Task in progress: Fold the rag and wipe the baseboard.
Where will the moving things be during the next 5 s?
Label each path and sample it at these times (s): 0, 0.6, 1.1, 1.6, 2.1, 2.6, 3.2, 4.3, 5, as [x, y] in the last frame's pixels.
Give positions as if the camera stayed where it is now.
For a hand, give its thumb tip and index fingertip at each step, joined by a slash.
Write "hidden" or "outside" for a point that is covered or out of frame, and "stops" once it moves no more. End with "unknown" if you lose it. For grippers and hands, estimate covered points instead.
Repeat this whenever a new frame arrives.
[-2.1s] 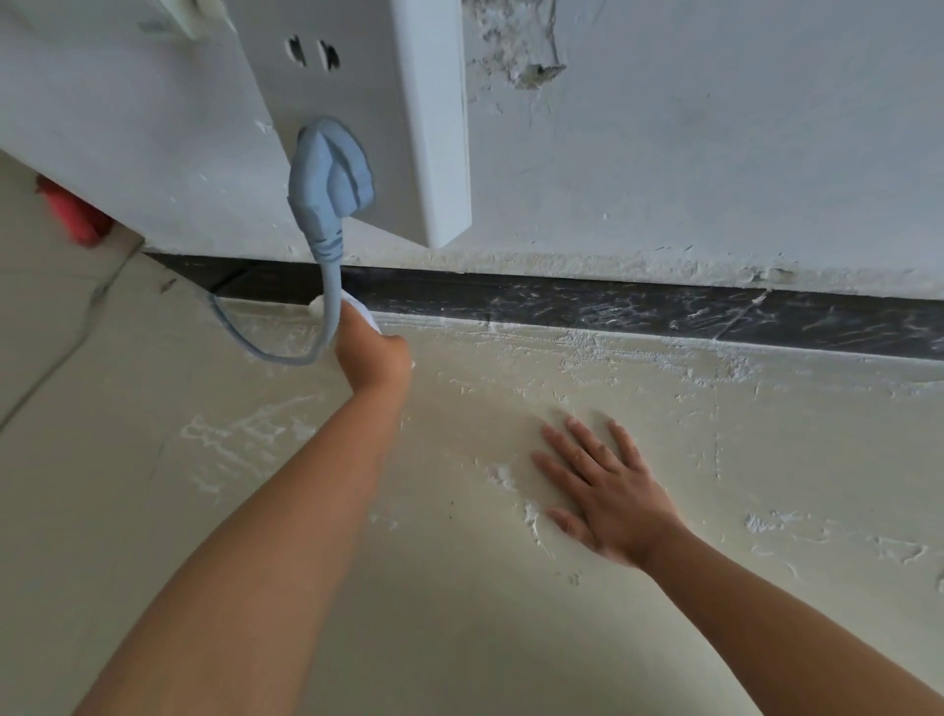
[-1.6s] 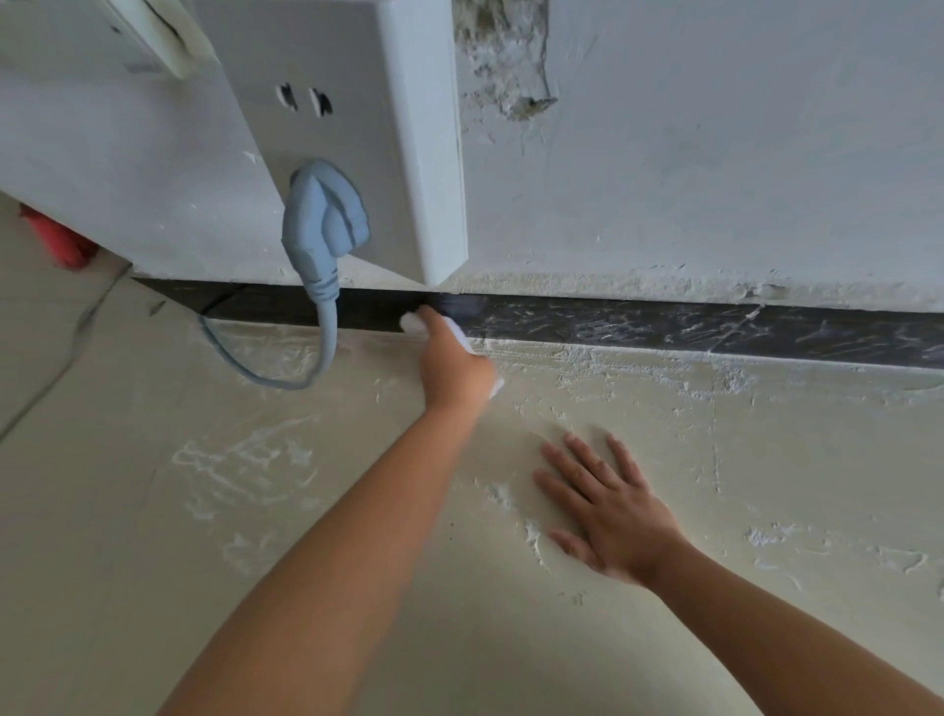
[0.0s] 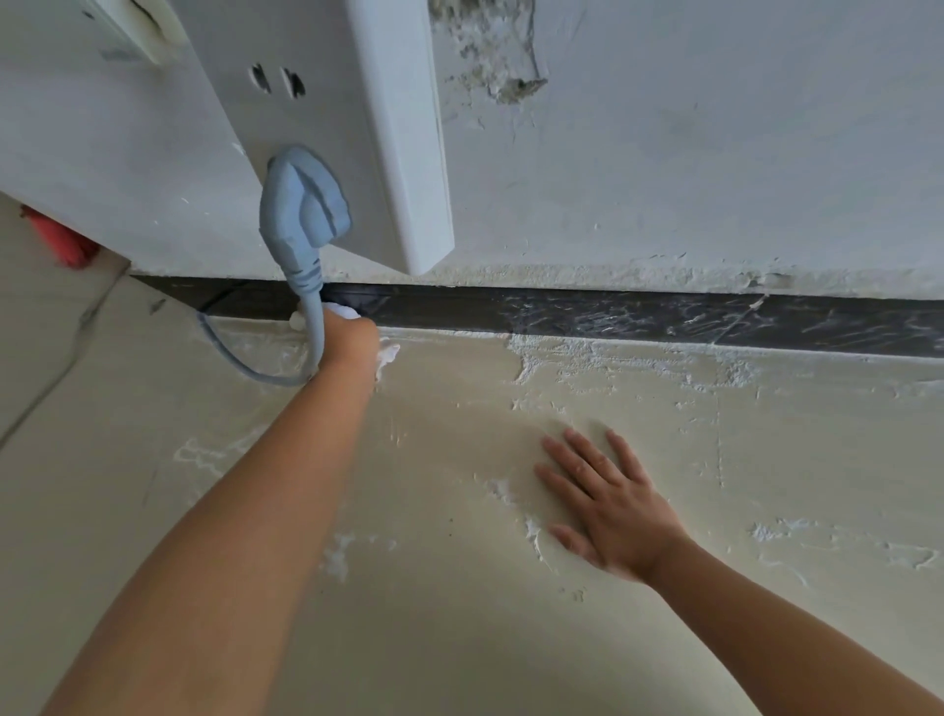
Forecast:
white rag: [344, 312] [405, 351] [516, 331] [483, 334] [498, 321] [689, 339] [639, 327] [745, 343] [508, 330]
left hand: [342, 324]/[316, 309] [406, 364]/[365, 312] [511, 357]/[483, 287] [486, 372]/[450, 291] [504, 343]/[462, 305] [692, 375]/[653, 296] [636, 366]/[600, 275] [719, 375]/[696, 284] [519, 352]/[470, 301]
right hand: [546, 495]/[562, 481] [544, 500]/[569, 497] [593, 526]/[576, 461] [706, 528]/[692, 492] [688, 563]/[655, 486] [804, 671]/[755, 577] [734, 562]/[715, 506] [773, 525]/[734, 508] [726, 533]/[687, 485]

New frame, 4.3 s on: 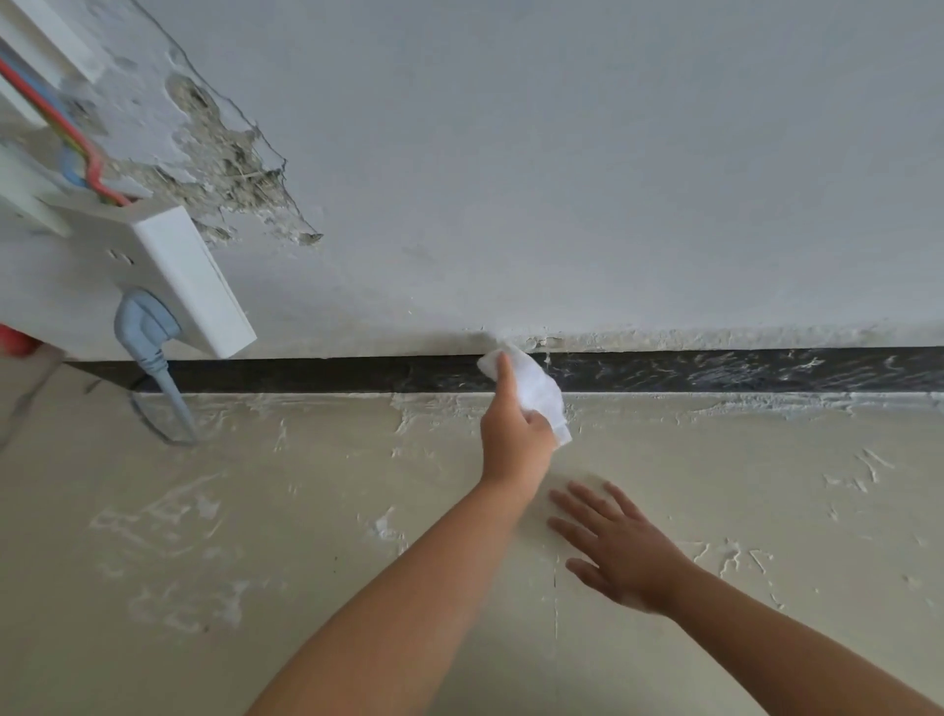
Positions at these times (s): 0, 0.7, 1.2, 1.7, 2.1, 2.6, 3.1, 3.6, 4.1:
white rag: [535, 390] [379, 390] [440, 404] [486, 392] [388, 395] [470, 398] [397, 395] [511, 414] [463, 394]
left hand: [518, 415]/[499, 348] [386, 408]/[348, 369] [435, 425]/[410, 367] [473, 424]/[465, 357] [393, 416]/[363, 364] [469, 418]/[448, 362] [404, 402]/[364, 371] [512, 428]/[492, 372] [471, 406]/[444, 380]
right hand: [560, 529]/[564, 525] [535, 542]/[526, 509] [533, 539]/[524, 506] [531, 534]/[522, 505] [532, 537]/[528, 512] [536, 535]/[530, 516] [537, 529]/[533, 519] [540, 531]/[533, 516] [538, 538]/[531, 515]

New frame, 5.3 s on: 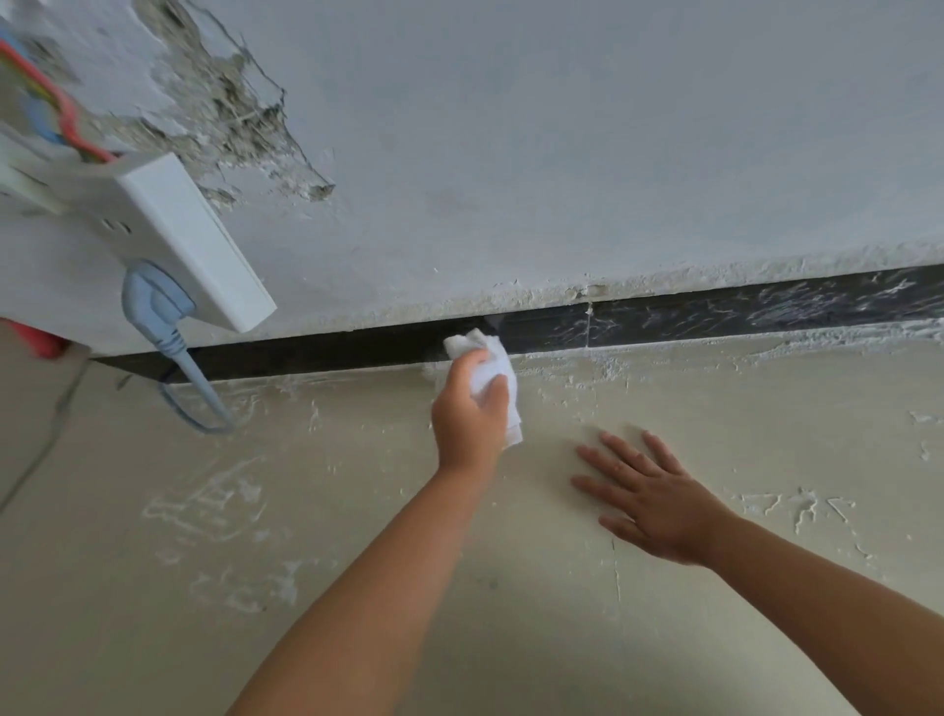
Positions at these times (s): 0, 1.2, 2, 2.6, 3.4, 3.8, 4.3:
white rag: [490, 371] [478, 354] [653, 330] [586, 327] [608, 336] [586, 335] [755, 320]
left hand: [494, 378]/[485, 350] [480, 372]/[453, 328] [651, 346]/[610, 294] [601, 367]/[550, 303] [620, 377]/[573, 309] [597, 364]/[551, 315] [752, 346]/[711, 287]
right hand: [596, 497]/[576, 476] [605, 473]/[608, 489] [791, 489]/[758, 451] [820, 462]/[760, 442] [865, 510]/[760, 433] [854, 519]/[777, 439] [829, 475]/[795, 461]

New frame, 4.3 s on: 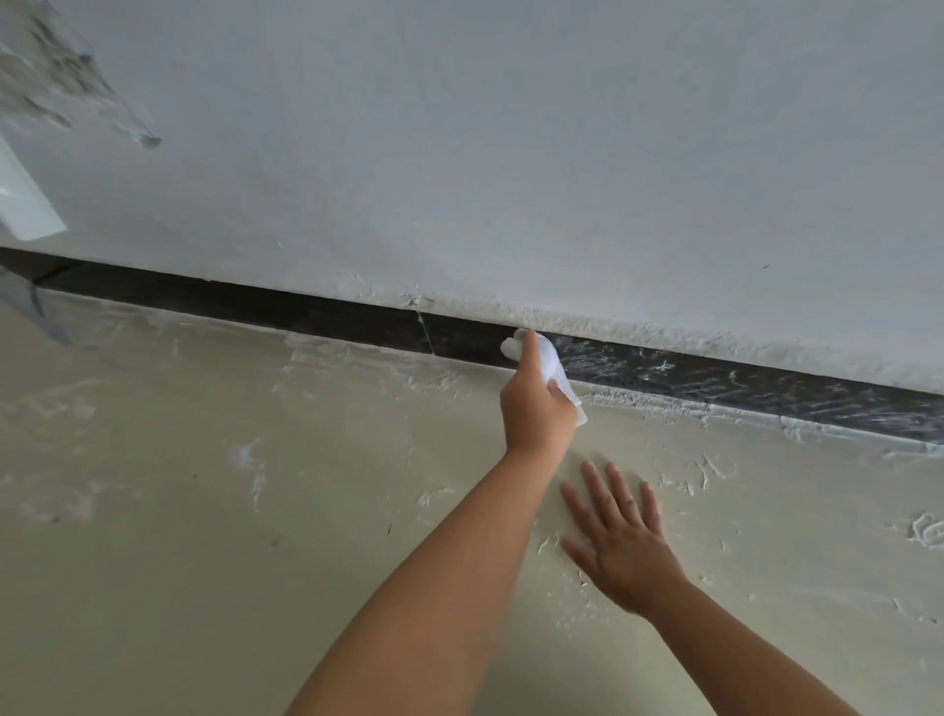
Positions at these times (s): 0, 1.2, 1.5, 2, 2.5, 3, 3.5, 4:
white rag: [549, 363] [368, 347] [363, 336] [549, 379] [519, 363] [500, 384] [594, 372] [547, 395]
left hand: [540, 384]/[524, 326] [365, 361]/[337, 322] [361, 348]/[345, 327] [535, 392]/[520, 333] [527, 372]/[480, 323] [502, 399]/[476, 340] [590, 401]/[578, 332] [544, 414]/[529, 351]
right hand: [567, 507]/[570, 495] [574, 551]/[568, 475] [572, 547]/[567, 473] [574, 541]/[569, 472] [571, 541]/[565, 470] [596, 511]/[599, 456] [661, 569]/[645, 497] [692, 554]/[674, 482]

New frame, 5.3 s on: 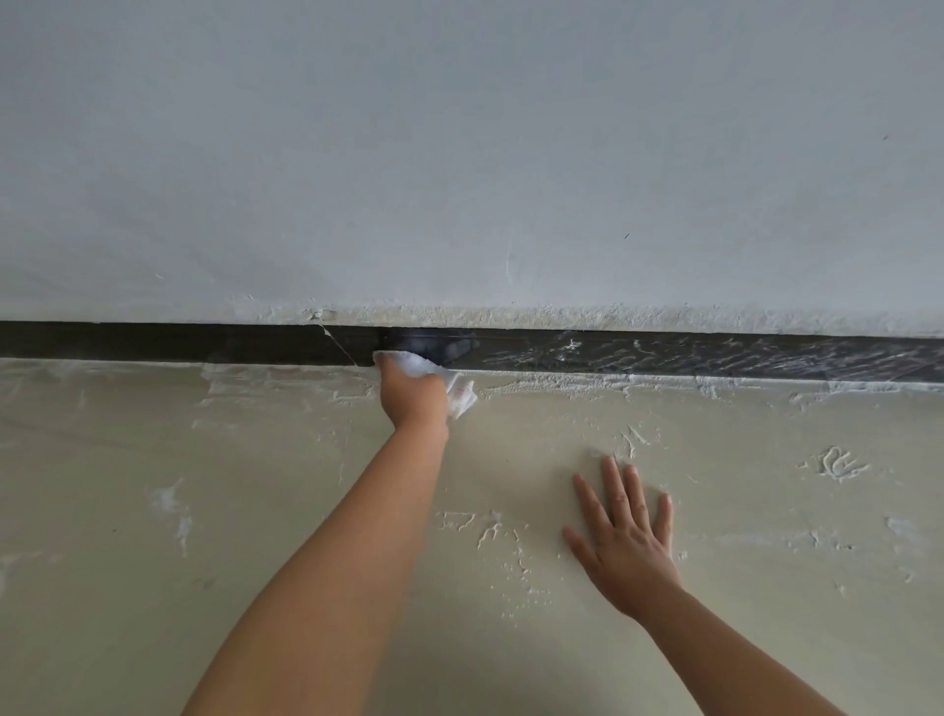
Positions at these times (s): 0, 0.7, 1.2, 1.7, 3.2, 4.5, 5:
white rag: [417, 366] [497, 384] [583, 377] [593, 370] [393, 384] [471, 363] [639, 384]
left hand: [417, 384]/[373, 348] [504, 404]/[466, 349] [583, 397]/[549, 334] [586, 395]/[563, 328] [397, 405]/[354, 360] [476, 384]/[428, 342] [620, 407]/[605, 343]
right hand: [562, 525]/[575, 468] [564, 526]/[574, 470] [565, 526]/[575, 470] [565, 527]/[582, 466] [567, 535]/[574, 471] [637, 555]/[658, 505] [648, 557]/[659, 502]

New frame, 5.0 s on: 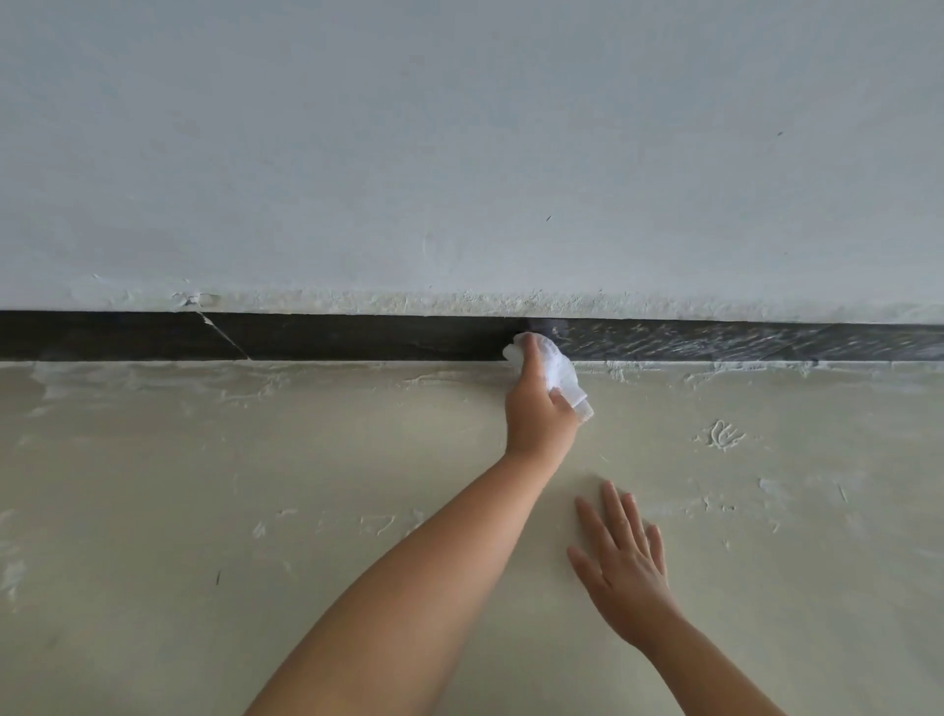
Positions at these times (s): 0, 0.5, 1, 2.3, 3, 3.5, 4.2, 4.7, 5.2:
white rag: [558, 371] [454, 363] [572, 389] [547, 359] [703, 358] [524, 365] [589, 368] [713, 357] [671, 358]
left hand: [540, 394]/[524, 330] [455, 385]/[407, 327] [558, 406]/[530, 343] [545, 384]/[514, 323] [689, 384]/[678, 317] [526, 388]/[486, 334] [593, 393]/[552, 336] [700, 384]/[689, 311] [667, 380]/[640, 319]
right hand: [568, 539]/[577, 484] [606, 519]/[583, 498] [634, 531]/[592, 495] [658, 553]/[620, 492] [672, 538]/[647, 517] [746, 509]/[707, 472] [743, 503]/[709, 470] [766, 490]/[723, 491] [823, 500]/[775, 443]

